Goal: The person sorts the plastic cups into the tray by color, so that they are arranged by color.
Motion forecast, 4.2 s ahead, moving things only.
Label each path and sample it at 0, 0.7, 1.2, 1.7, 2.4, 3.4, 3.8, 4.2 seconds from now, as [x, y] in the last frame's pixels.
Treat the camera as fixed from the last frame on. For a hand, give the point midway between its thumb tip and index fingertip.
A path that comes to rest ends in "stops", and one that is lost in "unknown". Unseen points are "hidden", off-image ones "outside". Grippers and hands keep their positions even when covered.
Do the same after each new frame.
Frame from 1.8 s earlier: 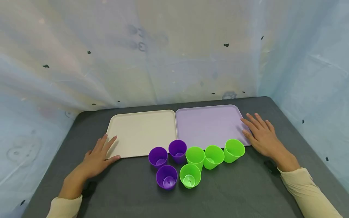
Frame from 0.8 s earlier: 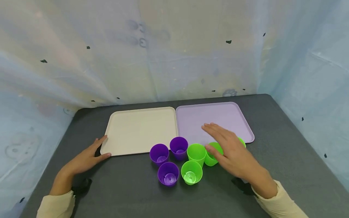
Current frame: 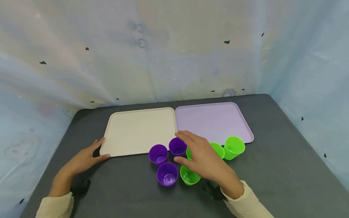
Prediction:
purple plastic cup: [178, 147] [178, 147] [178, 147] [179, 148] [179, 147] [177, 139] [173, 133] hidden
right hand: [173, 148] [174, 148] [174, 147] [174, 147] [175, 147] [174, 139] [169, 133] unknown

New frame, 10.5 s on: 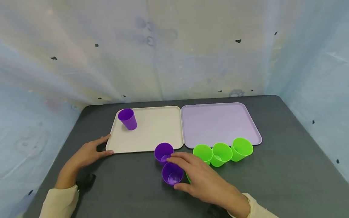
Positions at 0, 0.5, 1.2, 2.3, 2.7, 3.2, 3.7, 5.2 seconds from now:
purple plastic cup: [172, 174] [172, 174] [172, 176] [172, 178] [172, 178] [172, 178] [173, 175] [161, 127]
right hand: [167, 175] [167, 175] [166, 178] [167, 179] [167, 180] [166, 180] [168, 177] [156, 127]

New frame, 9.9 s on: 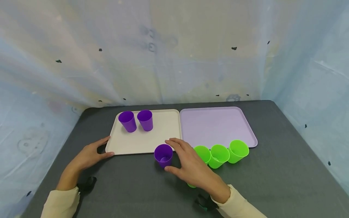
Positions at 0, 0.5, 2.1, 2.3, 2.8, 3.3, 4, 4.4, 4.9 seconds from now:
purple plastic cup: [164, 156] [164, 156] [164, 156] [164, 156] [164, 154] [164, 152] [161, 149] [161, 147] [161, 143]
right hand: [162, 156] [159, 154] [158, 157] [159, 157] [159, 154] [158, 152] [155, 149] [155, 147] [155, 144]

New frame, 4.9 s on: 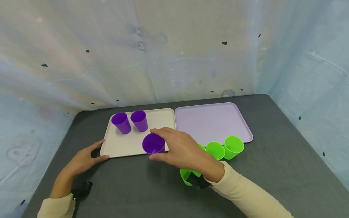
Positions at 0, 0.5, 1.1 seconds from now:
right hand: [148, 145] [149, 137] unknown

